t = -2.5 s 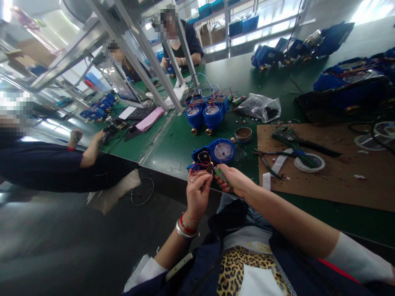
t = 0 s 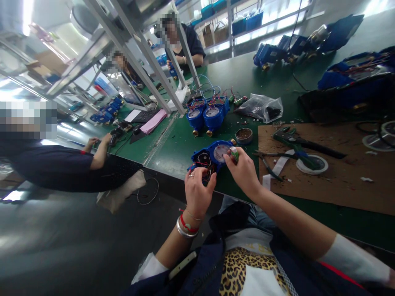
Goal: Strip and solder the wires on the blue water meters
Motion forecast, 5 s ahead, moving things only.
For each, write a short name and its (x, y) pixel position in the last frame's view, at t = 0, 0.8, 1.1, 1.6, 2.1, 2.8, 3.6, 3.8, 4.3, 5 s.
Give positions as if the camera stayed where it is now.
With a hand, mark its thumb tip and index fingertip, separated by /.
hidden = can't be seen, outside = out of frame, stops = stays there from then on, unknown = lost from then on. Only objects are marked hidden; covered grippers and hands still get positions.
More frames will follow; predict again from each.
green lighter: (234, 154) (236, 155) (235, 156) (236, 156) (236, 157) (235, 156) (235, 157) (235, 159) (235, 159) (234, 171)
left hand: (214, 175)/(209, 173) (218, 168)/(211, 164) (212, 164)/(211, 166) (217, 168)/(211, 166) (217, 168)/(210, 167) (210, 165)/(210, 166) (211, 166)/(212, 167) (208, 167)/(211, 168) (206, 166)/(211, 167) (203, 174)/(207, 176)
right hand: (226, 156)/(229, 154) (233, 157)/(232, 146) (233, 158)/(232, 146) (232, 158)/(231, 146) (232, 158)/(231, 146) (232, 158)/(231, 146) (231, 158)/(231, 147) (229, 158)/(230, 147) (228, 159)/(230, 148) (233, 159)/(228, 170)

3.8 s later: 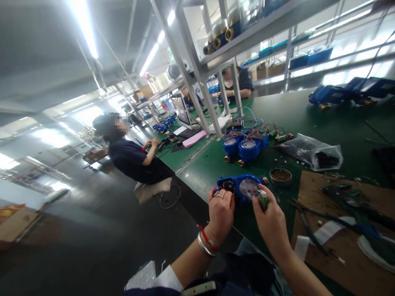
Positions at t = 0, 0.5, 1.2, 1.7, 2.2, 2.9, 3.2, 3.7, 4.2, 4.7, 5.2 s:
green lighter: (262, 200) (262, 200) (259, 214) (241, 209) (236, 207) (237, 211) (245, 204) (267, 200) (272, 198) stops
left hand: (232, 197)/(234, 199) (230, 196)/(235, 198) (225, 203)/(229, 206) (227, 201)/(228, 204) (227, 201)/(228, 205) (226, 202)/(227, 204) (231, 202)/(229, 201) (231, 195)/(234, 199) (231, 197)/(235, 200) (234, 199)/(234, 201) (233, 199)/(233, 204)
right hand: (256, 197)/(260, 186) (255, 198)/(260, 187) (260, 200)/(252, 209) (239, 198)/(239, 213) (235, 200)/(233, 209) (236, 200)/(232, 207) (247, 192)/(241, 208) (271, 195)/(262, 205) (277, 191)/(265, 200) stops

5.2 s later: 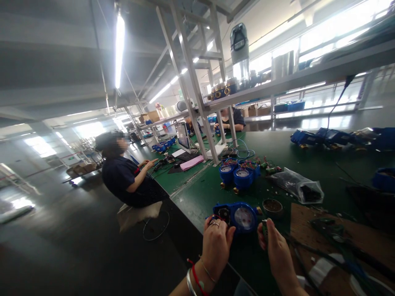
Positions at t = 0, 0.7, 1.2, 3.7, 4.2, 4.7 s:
green lighter: (264, 229) (265, 231) (266, 230) hidden (256, 222) (256, 222)
blue water meter: (236, 218) (235, 220) (234, 220) (177, 173) stops
left hand: (229, 227)/(229, 232) (226, 239)/(229, 230) (226, 204)/(229, 205) (178, 168)/(180, 169) unknown

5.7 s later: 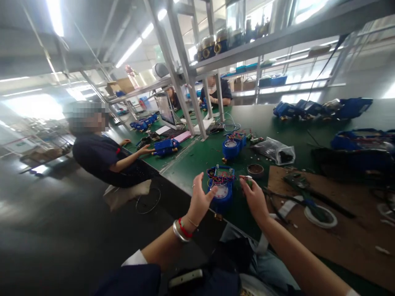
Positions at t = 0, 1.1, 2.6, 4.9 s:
green lighter: (248, 182) (236, 172) (235, 174) hidden
left hand: (215, 187)/(205, 175) (226, 183)/(217, 166) (218, 176)/(216, 163) (229, 183)/(230, 184)
right hand: (242, 180)/(240, 178) (230, 170)/(229, 171) (230, 174)/(230, 164) unknown

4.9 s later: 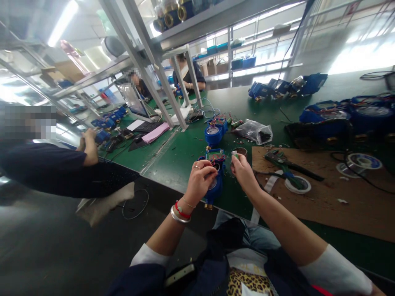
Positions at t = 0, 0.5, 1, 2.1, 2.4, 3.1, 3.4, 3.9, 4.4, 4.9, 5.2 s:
green lighter: hidden (231, 174) (228, 173) (229, 176) (229, 176) (231, 176) (230, 178) (231, 176) (230, 174) (235, 166) (231, 162)

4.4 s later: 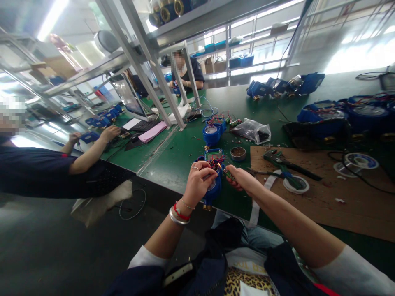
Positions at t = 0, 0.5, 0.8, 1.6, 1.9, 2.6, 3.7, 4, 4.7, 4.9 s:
green lighter: (228, 174) (233, 166) (230, 162) (242, 171) (242, 171) (243, 172) (241, 173) (240, 174) (232, 163) (221, 157)
left hand: (216, 174)/(217, 175) (216, 175)/(216, 175) (218, 175)/(214, 178) (214, 173)/(214, 173) (221, 171)/(215, 170) (221, 161)/(216, 163) (213, 166)/(207, 158) unknown
right hand: (226, 169)/(229, 180) (228, 164)/(232, 175) (221, 164)/(226, 170) (233, 168)/(234, 173) (234, 169)/(234, 174) (235, 169)/(234, 174) (233, 171)/(233, 174) (232, 171)/(232, 176) (223, 163)/(223, 168) (214, 158)/(219, 167)

